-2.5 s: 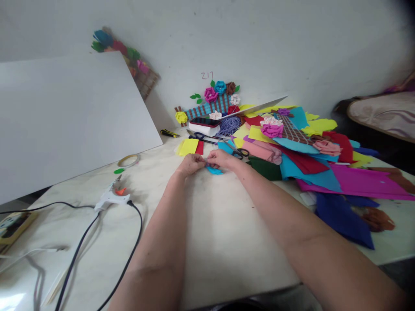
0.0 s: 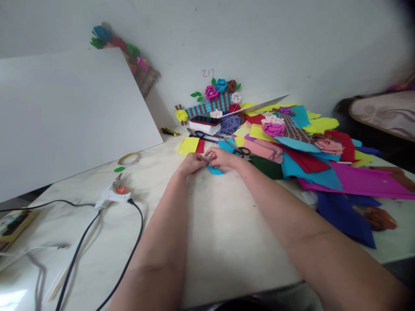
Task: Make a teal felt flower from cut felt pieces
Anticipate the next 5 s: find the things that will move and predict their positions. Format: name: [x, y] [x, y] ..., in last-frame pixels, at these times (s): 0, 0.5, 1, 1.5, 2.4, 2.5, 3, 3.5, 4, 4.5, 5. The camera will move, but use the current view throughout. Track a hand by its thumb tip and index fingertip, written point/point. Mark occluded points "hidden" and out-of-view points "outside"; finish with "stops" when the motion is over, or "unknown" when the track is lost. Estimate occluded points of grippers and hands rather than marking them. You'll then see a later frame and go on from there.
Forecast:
right hand: [211, 166]/[206, 157] [210, 165]/[207, 160] [210, 164]/[209, 165] [210, 164]/[210, 165] [211, 165]/[210, 167] [211, 165]/[209, 166] [212, 162]/[208, 162] [213, 167]/[213, 167] [212, 166]/[213, 168] [213, 166]/[213, 168] [216, 164]/[215, 165]

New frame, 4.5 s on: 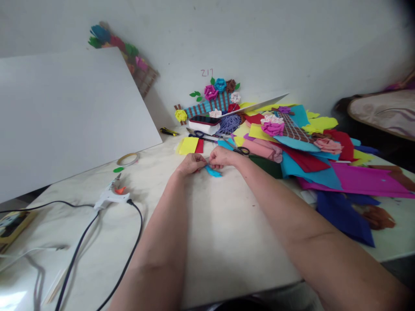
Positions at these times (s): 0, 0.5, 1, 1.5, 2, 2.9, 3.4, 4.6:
folded teal felt piece: [212, 172] [211, 169] [210, 168] [205, 167] [206, 168] [207, 168] [209, 167] [211, 160]
left hand: [207, 164]/[205, 165] [207, 162]/[202, 164] [203, 160]/[199, 163] [204, 160]/[200, 162] [203, 164]/[203, 163] [204, 162]/[198, 163] [202, 163]/[197, 164] [208, 152]/[198, 162]
right hand: [212, 165]/[212, 168] [215, 164]/[214, 165] [217, 166]/[217, 166] [209, 165]/[211, 165] [211, 164]/[209, 166] [213, 164]/[210, 166] [209, 163]/[208, 163] [206, 156]/[208, 156]

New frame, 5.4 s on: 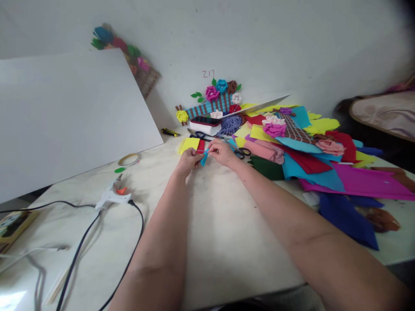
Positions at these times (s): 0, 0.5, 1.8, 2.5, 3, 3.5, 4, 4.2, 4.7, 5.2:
folded teal felt piece: [204, 159] [206, 161] [202, 160] [206, 168] [206, 172] stops
left hand: [207, 155]/[194, 154] [208, 156]/[196, 154] [196, 146]/[189, 155] [201, 149]/[196, 155] [202, 160]/[198, 161] [202, 167]/[199, 163] [202, 166]/[199, 163] [204, 166]/[199, 163] [204, 167]/[199, 163] [201, 159]/[197, 160]
right hand: [210, 153]/[209, 155] [208, 155]/[210, 157] [206, 156]/[207, 156] [205, 160]/[207, 159] [205, 164]/[207, 163] [206, 162]/[203, 161] [210, 164]/[210, 167] [210, 162]/[213, 166] [201, 161]/[206, 164] [200, 161]/[204, 166]

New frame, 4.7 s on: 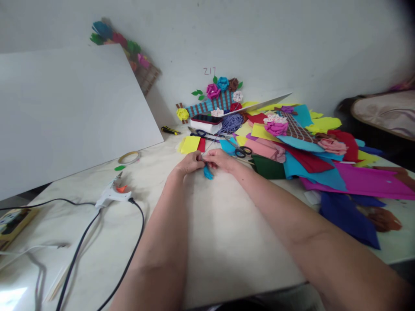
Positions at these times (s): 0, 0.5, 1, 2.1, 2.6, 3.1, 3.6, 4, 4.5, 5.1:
left hand: [204, 165]/[200, 161] [202, 158]/[198, 158] [201, 154]/[197, 154] [204, 160]/[208, 159] [203, 160]/[204, 162] [201, 160]/[202, 161] [201, 163]/[202, 163] [204, 162]/[205, 154] [204, 164]/[204, 157] [206, 160]/[201, 155]

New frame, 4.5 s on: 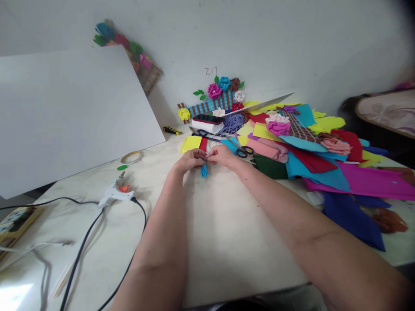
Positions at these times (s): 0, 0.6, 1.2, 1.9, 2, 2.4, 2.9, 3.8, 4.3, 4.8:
folded teal felt piece: [204, 170] [208, 165] [206, 163] [207, 160] [207, 160] [210, 159] [209, 158] [206, 158] [201, 154] [207, 153]
left hand: [206, 163]/[206, 156] [207, 160]/[203, 155] [202, 157]/[203, 157] [206, 158]/[204, 160] [206, 157]/[204, 159] [207, 157]/[206, 159] [205, 156]/[203, 157] [198, 152]/[197, 154] [195, 150]/[195, 152] [200, 149]/[199, 153]

